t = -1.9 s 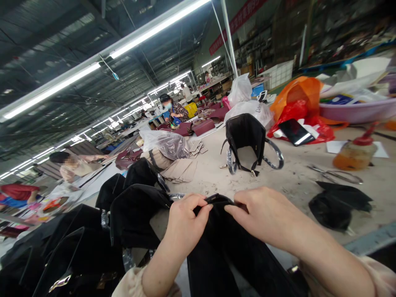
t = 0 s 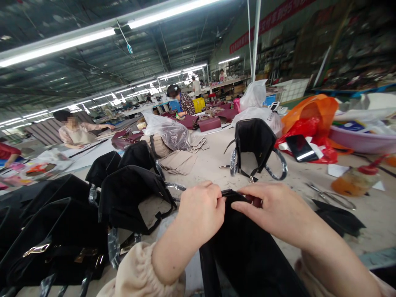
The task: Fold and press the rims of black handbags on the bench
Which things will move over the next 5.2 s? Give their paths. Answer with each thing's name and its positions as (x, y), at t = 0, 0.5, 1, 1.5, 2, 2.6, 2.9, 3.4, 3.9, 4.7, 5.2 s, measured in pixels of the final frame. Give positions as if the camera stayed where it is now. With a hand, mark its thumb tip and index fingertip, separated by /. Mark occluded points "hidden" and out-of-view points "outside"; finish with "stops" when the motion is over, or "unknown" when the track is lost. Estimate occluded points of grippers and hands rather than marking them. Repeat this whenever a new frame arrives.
black handbag: (241, 246) (232, 239) (226, 240) (222, 243) (221, 245) (221, 244) (221, 243) (219, 243) (225, 247) (225, 244) (215, 248)
left hand: (221, 197)/(217, 204) (214, 197)/(212, 204) (213, 199)/(210, 205) (214, 204)/(205, 199) (211, 201)/(209, 194) (213, 202)/(214, 201) (215, 201)/(215, 200) (213, 197)/(214, 199) (215, 194)/(211, 204) (205, 208)/(201, 187) (196, 202)/(187, 212)
right hand: (236, 201)/(242, 204) (227, 195)/(226, 198) (225, 193)/(227, 202) (225, 193)/(230, 203) (224, 194)/(230, 203) (224, 193)/(225, 201) (225, 193)/(225, 201) (223, 193)/(227, 202) (224, 191)/(229, 200) (226, 189)/(228, 199) (229, 191)/(233, 202)

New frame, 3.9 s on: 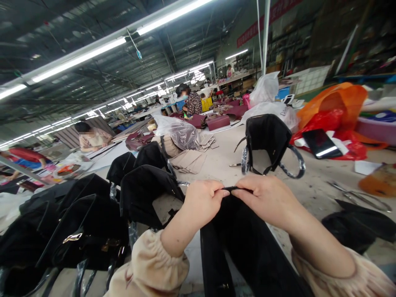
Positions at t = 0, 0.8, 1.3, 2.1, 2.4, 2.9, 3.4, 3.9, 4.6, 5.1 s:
black handbag: (239, 243) (239, 241) (229, 244) (231, 242) (231, 240) (234, 241) (233, 240) (234, 241) (230, 240) (230, 239)
left hand: (227, 191)/(223, 202) (218, 205)/(213, 185) (208, 200)/(200, 208) (210, 192)/(203, 205) (216, 193)/(209, 198) (222, 192)/(220, 195) (221, 196)/(222, 202) (224, 192)/(225, 195) (221, 192)/(223, 196) (228, 200)/(223, 181)
right hand: (237, 188)/(241, 198) (238, 186)/(240, 197) (242, 189)/(246, 200) stops

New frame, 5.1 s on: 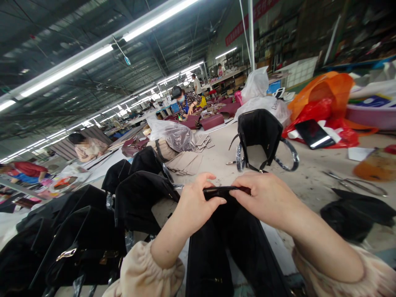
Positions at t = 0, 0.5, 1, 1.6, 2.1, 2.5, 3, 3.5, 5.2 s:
black handbag: (226, 241) (228, 241) (235, 241) (224, 246) (228, 265) (235, 259) (238, 262) (230, 265) (238, 275)
left hand: (223, 200)/(216, 181) (221, 191)/(223, 192) (223, 190)/(225, 195) (200, 211)/(201, 223) (195, 213)/(195, 228) (199, 214)/(206, 222) (201, 213)/(207, 224) (199, 212)/(205, 203) (225, 212)/(218, 201)
right hand: (237, 189)/(234, 195) (235, 188)/(232, 193) (235, 189)/(230, 185) (229, 189)/(230, 194) (207, 201)/(206, 190) (209, 194)/(217, 197) (208, 199)/(215, 203) (222, 184)/(219, 165) (270, 216)/(251, 197)

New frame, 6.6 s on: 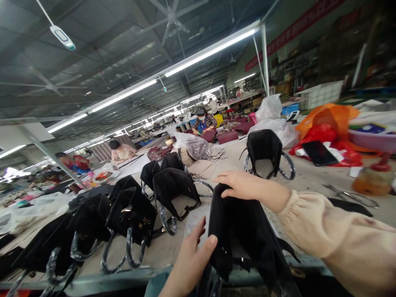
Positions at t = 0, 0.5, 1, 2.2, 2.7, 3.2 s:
black handbag: (243, 235) (228, 234) (233, 231) (240, 233) (239, 234) (237, 231)
left hand: (214, 235)/(207, 217) (205, 240)/(202, 224) (204, 245)/(208, 242) (203, 269)/(214, 256) unknown
right hand: (222, 194)/(212, 182) (213, 188)/(214, 192) (219, 181)/(222, 179) (229, 186)/(233, 183) (221, 182)/(231, 185) unknown

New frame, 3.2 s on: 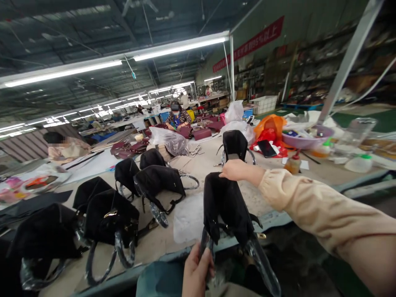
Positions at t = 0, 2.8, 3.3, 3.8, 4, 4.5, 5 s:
black handbag: (226, 210) (218, 208) (214, 213) (209, 218) (206, 223) (209, 218) (208, 219)
left hand: (210, 249)/(210, 243) (202, 224)/(197, 206) unknown

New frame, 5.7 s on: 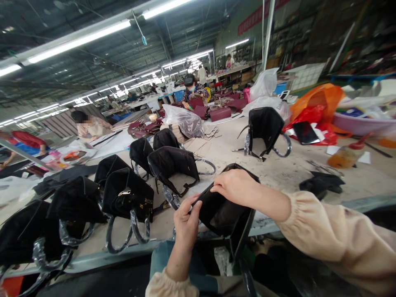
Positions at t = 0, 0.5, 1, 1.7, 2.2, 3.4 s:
left hand: (199, 202)/(201, 198) (204, 199)/(203, 191) (201, 194)/(203, 196) (203, 194)/(205, 198) (202, 193)/(204, 197) (203, 196)/(203, 191)
right hand: (212, 187)/(219, 189) (212, 185)/(218, 187) (218, 181)/(221, 184) (217, 180)/(220, 182) (217, 179)/(221, 182) (217, 179)/(217, 179)

